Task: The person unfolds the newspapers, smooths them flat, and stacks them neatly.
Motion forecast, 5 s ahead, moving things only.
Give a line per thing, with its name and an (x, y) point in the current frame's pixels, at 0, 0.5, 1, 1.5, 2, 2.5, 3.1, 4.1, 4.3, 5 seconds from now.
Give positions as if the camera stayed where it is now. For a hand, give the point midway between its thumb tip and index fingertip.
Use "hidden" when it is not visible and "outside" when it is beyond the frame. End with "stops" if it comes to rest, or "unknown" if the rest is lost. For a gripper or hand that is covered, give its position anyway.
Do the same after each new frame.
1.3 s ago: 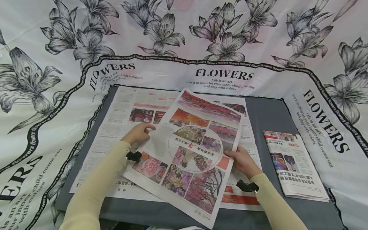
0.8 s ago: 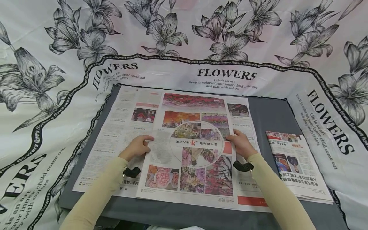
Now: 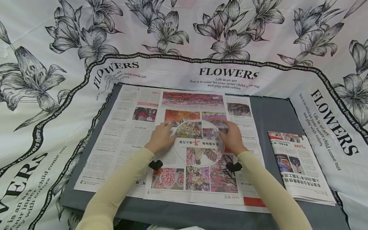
left hand: (177, 130) (185, 132) (176, 131) (176, 132) unknown
right hand: (223, 126) (206, 137) (232, 139) (241, 136) (241, 136) (236, 141) (232, 151) (233, 151) (233, 151) (241, 146)

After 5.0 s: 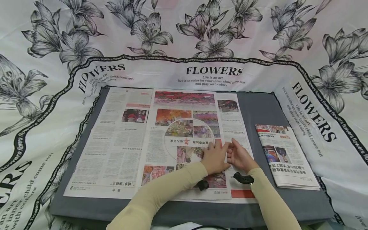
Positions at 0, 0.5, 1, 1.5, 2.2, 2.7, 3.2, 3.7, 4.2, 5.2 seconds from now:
newspaper with flower photos and pink inner page: (183, 141) (183, 140) (183, 141) (182, 139) (180, 138) (171, 138) (177, 139) (173, 139) stops
left hand: (232, 153) (230, 150) (222, 146) (212, 135) (164, 111) (124, 113) (105, 135) (100, 145) (96, 148) (89, 158)
right hand: (230, 141) (229, 141) (222, 144) (222, 146) (225, 144) (249, 141) (260, 145) (255, 146) (254, 147) (253, 149)

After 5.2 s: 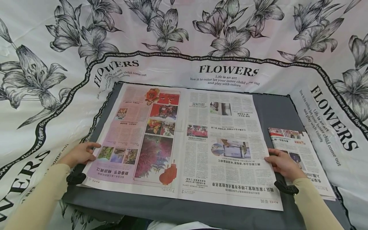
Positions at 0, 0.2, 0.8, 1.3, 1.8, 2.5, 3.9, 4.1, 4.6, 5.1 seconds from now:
left hand: (102, 151) (101, 152) (98, 151) (97, 151) (96, 152) (103, 141) (175, 131) (159, 129) (130, 129) (130, 129)
right hand: (266, 153) (266, 154) (264, 153) (264, 153) (265, 154) (270, 148) (195, 136) (212, 136) (242, 139) (244, 139)

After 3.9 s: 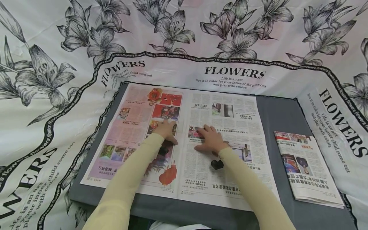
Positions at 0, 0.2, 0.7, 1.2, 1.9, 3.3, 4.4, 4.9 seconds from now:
left hand: (179, 131) (164, 129) (135, 129) (135, 129) (135, 130) (144, 127) (150, 129) (149, 129)
right hand: (199, 138) (217, 138) (247, 141) (249, 141) (249, 142) (245, 139) (246, 141) (254, 144)

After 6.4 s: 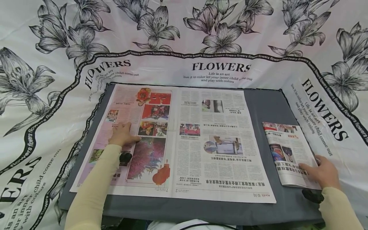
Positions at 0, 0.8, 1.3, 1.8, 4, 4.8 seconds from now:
folded newspaper with portrait photos: (290, 154) (290, 154) (289, 153) (290, 154) hidden (230, 139)
right hand: (311, 160) (307, 158) (312, 150) (302, 157) unknown

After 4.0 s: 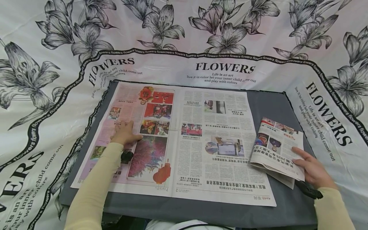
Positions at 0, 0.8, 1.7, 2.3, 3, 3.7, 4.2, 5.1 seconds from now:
folded newspaper with portrait photos: hidden (232, 140) (198, 138) stops
left hand: (141, 128) (141, 128) (141, 128) (147, 128) (217, 159) (217, 159) (221, 159) (222, 162)

